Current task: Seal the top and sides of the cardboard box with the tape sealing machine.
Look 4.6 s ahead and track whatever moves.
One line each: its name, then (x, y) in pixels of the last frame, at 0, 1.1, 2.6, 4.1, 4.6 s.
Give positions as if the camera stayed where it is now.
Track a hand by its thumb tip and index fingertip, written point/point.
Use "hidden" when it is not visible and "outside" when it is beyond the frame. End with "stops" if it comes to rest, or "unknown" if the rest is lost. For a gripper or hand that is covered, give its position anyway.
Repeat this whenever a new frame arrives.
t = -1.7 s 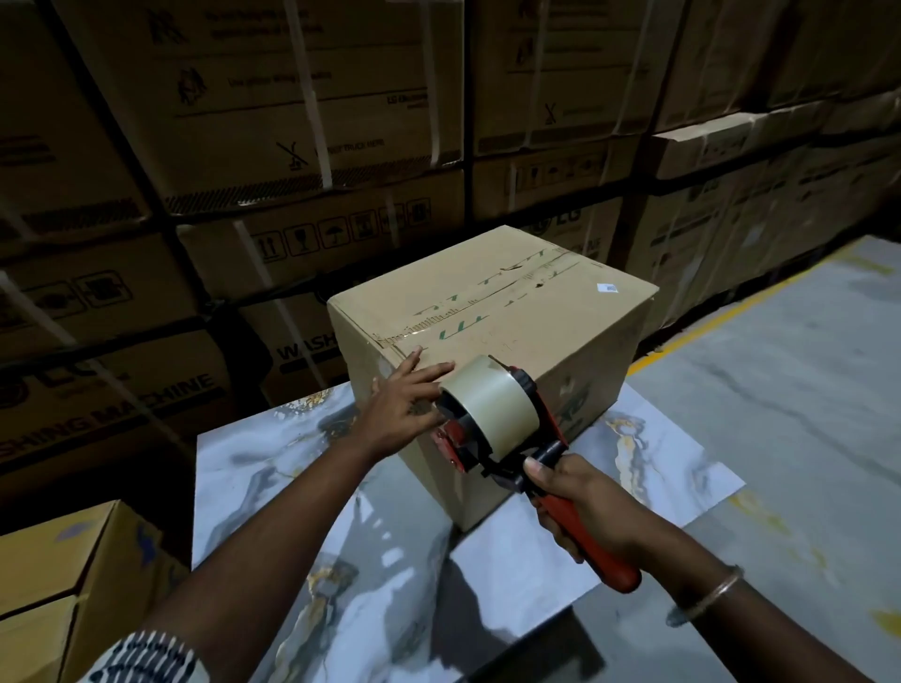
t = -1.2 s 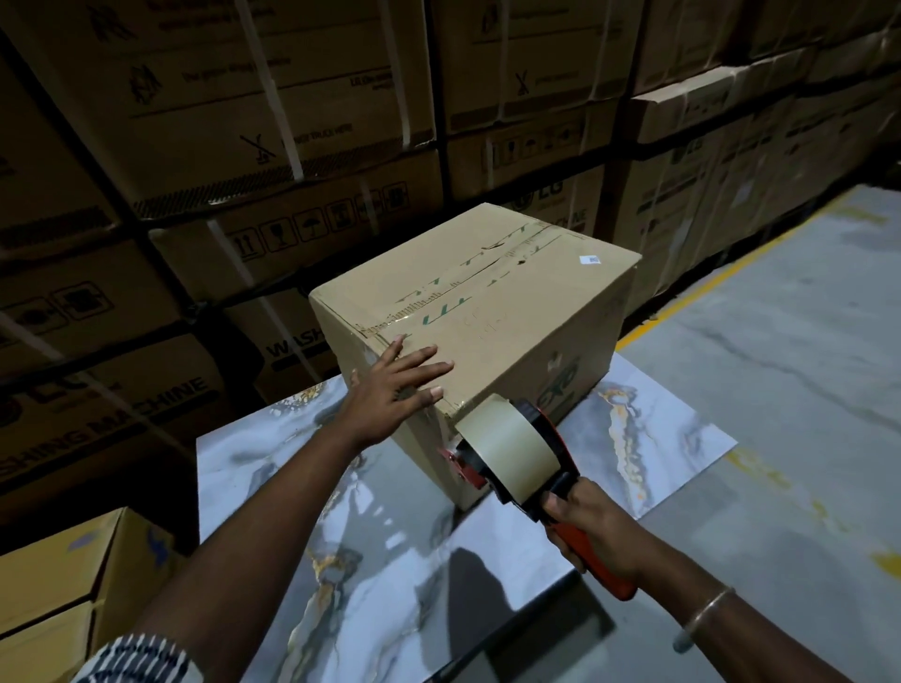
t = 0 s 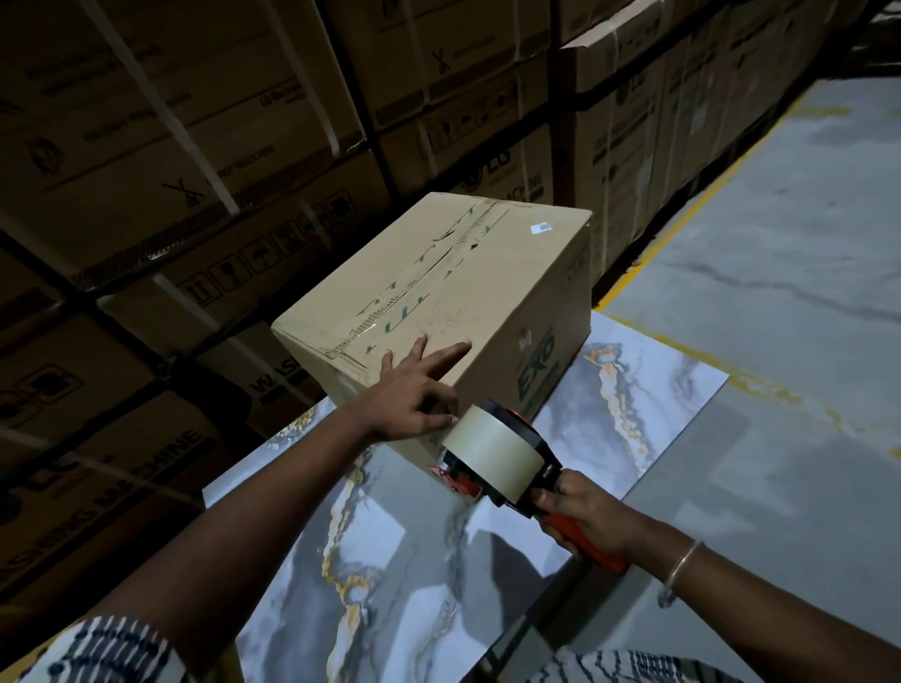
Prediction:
red and black tape dispenser: (510, 475) (501, 468) (558, 361) (408, 304) (402, 307)
brown EXO cardboard box: (448, 310) (448, 310) (448, 310) (438, 380) (437, 383)
left hand: (454, 419)/(450, 423) (448, 418)/(450, 421) (452, 408)/(450, 338) (292, 458)/(293, 429) (326, 422)/(284, 413)
right hand: (521, 495)/(537, 510) (510, 485)/(530, 504) (567, 391)/(566, 419) (418, 311)/(422, 357) (412, 314)/(417, 361)

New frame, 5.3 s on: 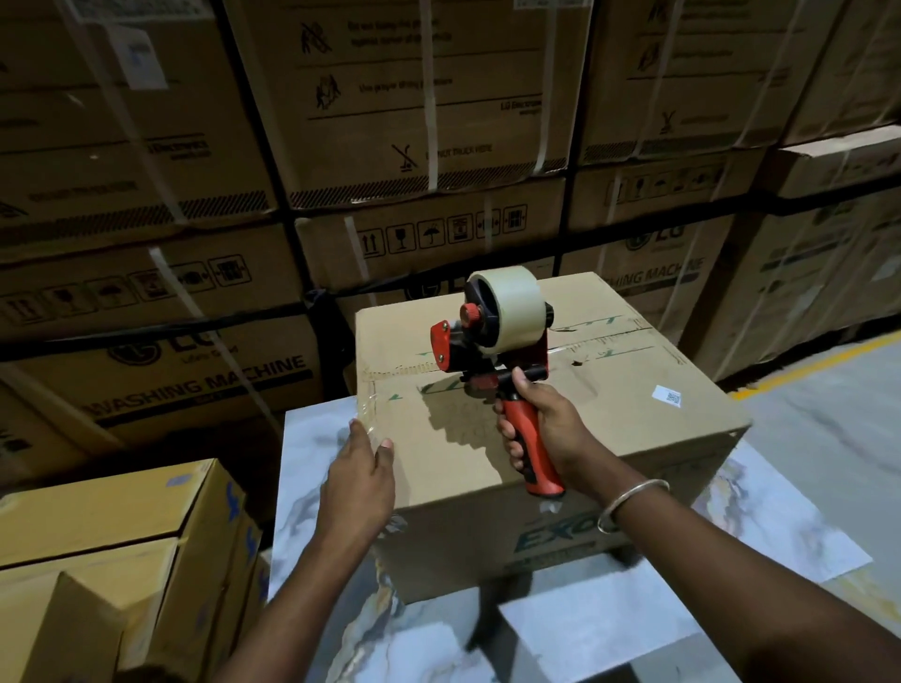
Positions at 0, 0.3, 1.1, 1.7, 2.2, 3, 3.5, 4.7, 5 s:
red and black tape dispenser: (504, 356) (506, 354) (577, 314) (607, 310) (612, 305) (637, 294) (665, 277) stops
brown EXO cardboard box: (528, 434) (523, 430) (528, 415) (535, 368) stops
left hand: (381, 437)/(360, 414) (380, 441)/(349, 414) (502, 403)/(457, 387) (529, 316)/(536, 339) (520, 311)/(544, 334) (553, 313)/(558, 307) (583, 270)/(584, 274) (573, 257)/(575, 265) (567, 256)/(573, 263)
right hand: (512, 369)/(499, 411) (514, 364)/(502, 410) (589, 320)/(585, 362) (620, 316)/(620, 357) (626, 314)/(621, 354) (649, 297)/(640, 343) (671, 281)/(664, 319) stops

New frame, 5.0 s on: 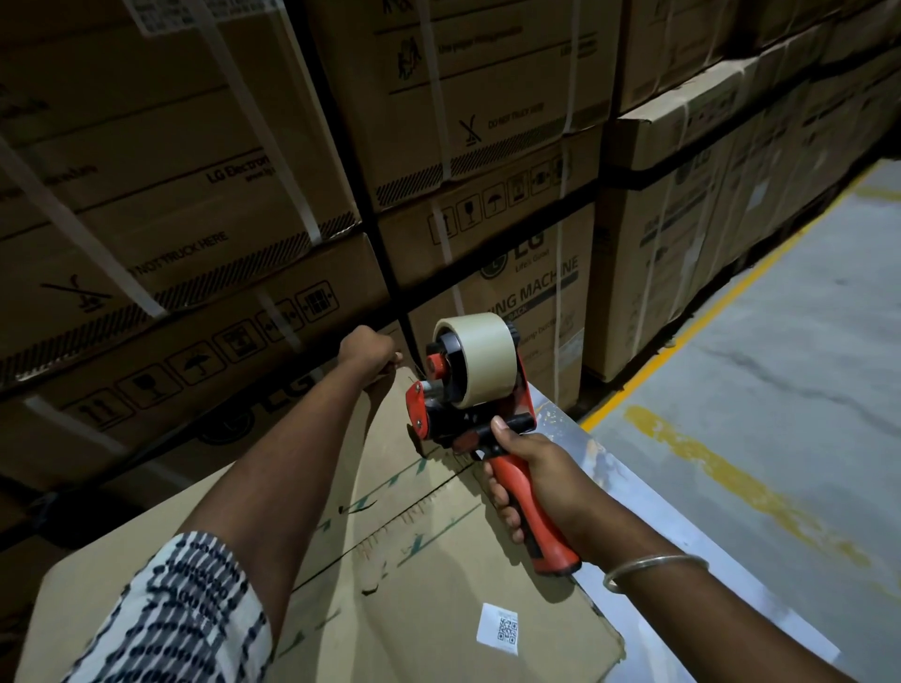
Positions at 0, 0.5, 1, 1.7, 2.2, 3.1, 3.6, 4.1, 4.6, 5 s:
red and black tape dispenser: (481, 413) (482, 409) (482, 411) (478, 415) (555, 485) (505, 436) (592, 512) (571, 494) (555, 478) (582, 508)
left hand: (383, 347)/(391, 358) (382, 345)/(386, 358) (389, 357)/(381, 374) (394, 361)/(387, 386) (413, 371)/(412, 359) (426, 420)/(427, 408) (429, 415)/(439, 399) (474, 455)/(471, 458) (427, 431)/(433, 430) (472, 449)/(477, 445)
right hand: (486, 417)/(489, 483) (490, 413)/(490, 478) (489, 413)/(491, 480) (489, 415)/(506, 487) (577, 496)/(591, 578) (521, 438)/(543, 503) (625, 527)/(649, 603) (596, 503)/(620, 576) (585, 484)/(611, 549) (616, 520)/(638, 592)

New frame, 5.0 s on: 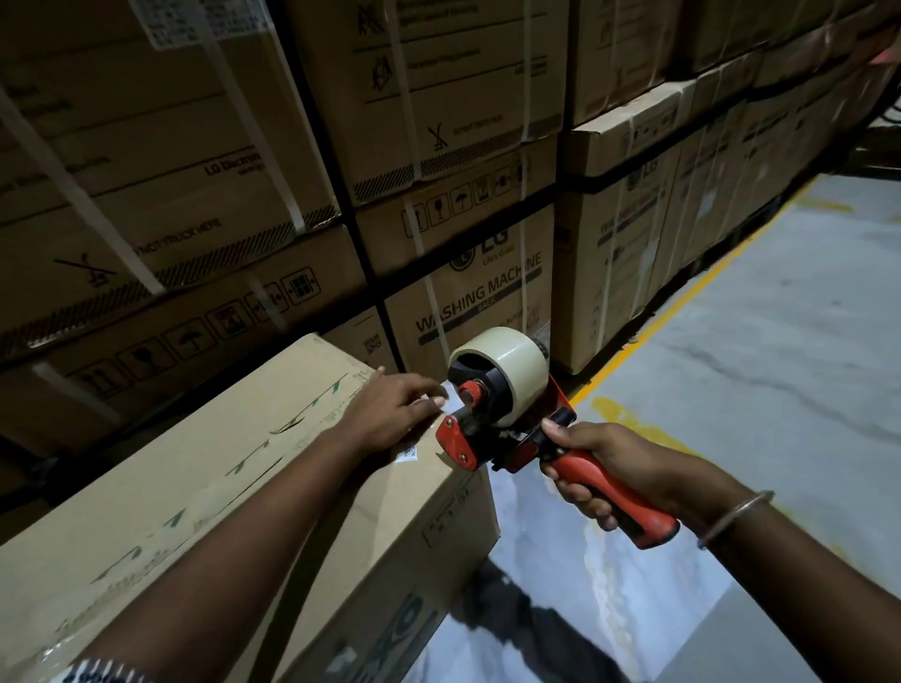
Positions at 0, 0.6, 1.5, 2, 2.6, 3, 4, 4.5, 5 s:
red and black tape dispenser: (515, 418) (510, 418) (560, 485) (553, 478) (552, 465) (550, 455) (555, 457) (548, 452) (572, 451)
left hand: (436, 396)/(441, 396) (431, 393)/(428, 400) (495, 445)/(490, 447) (492, 444)/(486, 448) (482, 443)/(482, 459) (476, 442)/(473, 455) (481, 436)/(475, 431) (473, 437)/(475, 430) (491, 425)/(487, 437)
right hand: (539, 423)/(557, 478) (533, 426)/(547, 478) (584, 502)/(585, 547) (575, 494)/(576, 539) (577, 478)/(579, 526) (573, 465)/(578, 513) (575, 471)/(600, 511) (568, 466)/(588, 502) (596, 466)/(608, 508)

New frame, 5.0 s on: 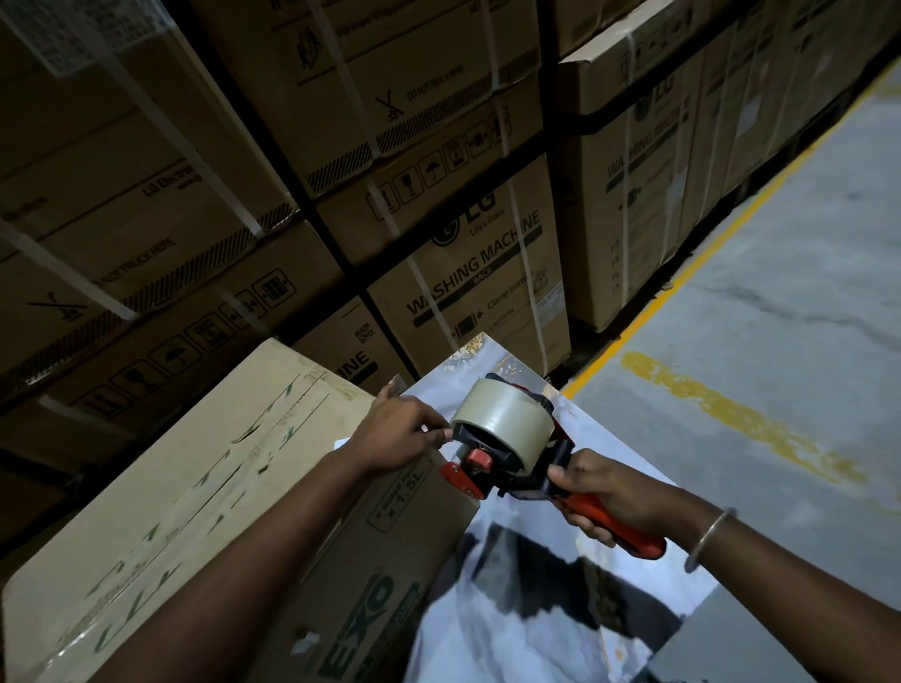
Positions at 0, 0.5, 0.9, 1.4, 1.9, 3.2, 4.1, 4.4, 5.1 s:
red and black tape dispenser: (521, 451) (523, 448) (521, 432) (533, 451) (555, 492) (565, 484) stops
left hand: (448, 423)/(445, 435) (451, 422)/(456, 427) (415, 413)/(419, 417) (426, 442)/(428, 388) (458, 496)/(435, 414) (458, 532)/(418, 455) (440, 513)/(411, 439) (415, 489)/(411, 441) (373, 402)/(378, 404)
right hand: (541, 467)/(563, 508) (536, 463)/(563, 502) (537, 454)/(560, 476) (549, 470)/(573, 473) (579, 515)/(597, 514) (437, 475)/(418, 456) (404, 404)/(396, 385) (405, 424)/(386, 424) (377, 406)/(370, 402)

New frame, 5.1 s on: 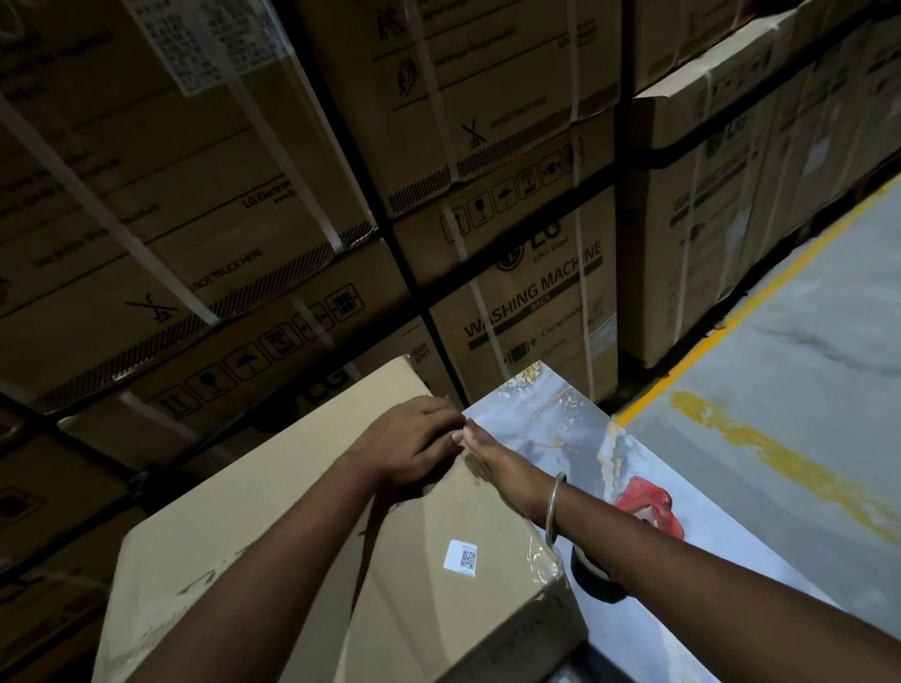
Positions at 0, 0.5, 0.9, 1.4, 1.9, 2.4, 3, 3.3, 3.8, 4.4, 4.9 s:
left hand: (458, 428)/(457, 430) (434, 372)/(422, 362) (415, 357)/(411, 357) (425, 365)/(405, 382) (440, 376)/(429, 375) (453, 393)/(448, 369) (373, 547)/(364, 494) (354, 546)/(346, 498) (240, 639)/(247, 583) (240, 647)/(250, 582) (149, 666)/(158, 611)
right hand: (459, 432)/(446, 427) (460, 488)/(448, 450) (454, 488)/(451, 444) (451, 487)/(451, 445) (457, 482)/(448, 446) (458, 483)/(446, 445) (451, 478)/(442, 418) (451, 476)/(420, 433) (435, 486)/(416, 439) (304, 569)/(348, 540) (277, 597)/(316, 520)

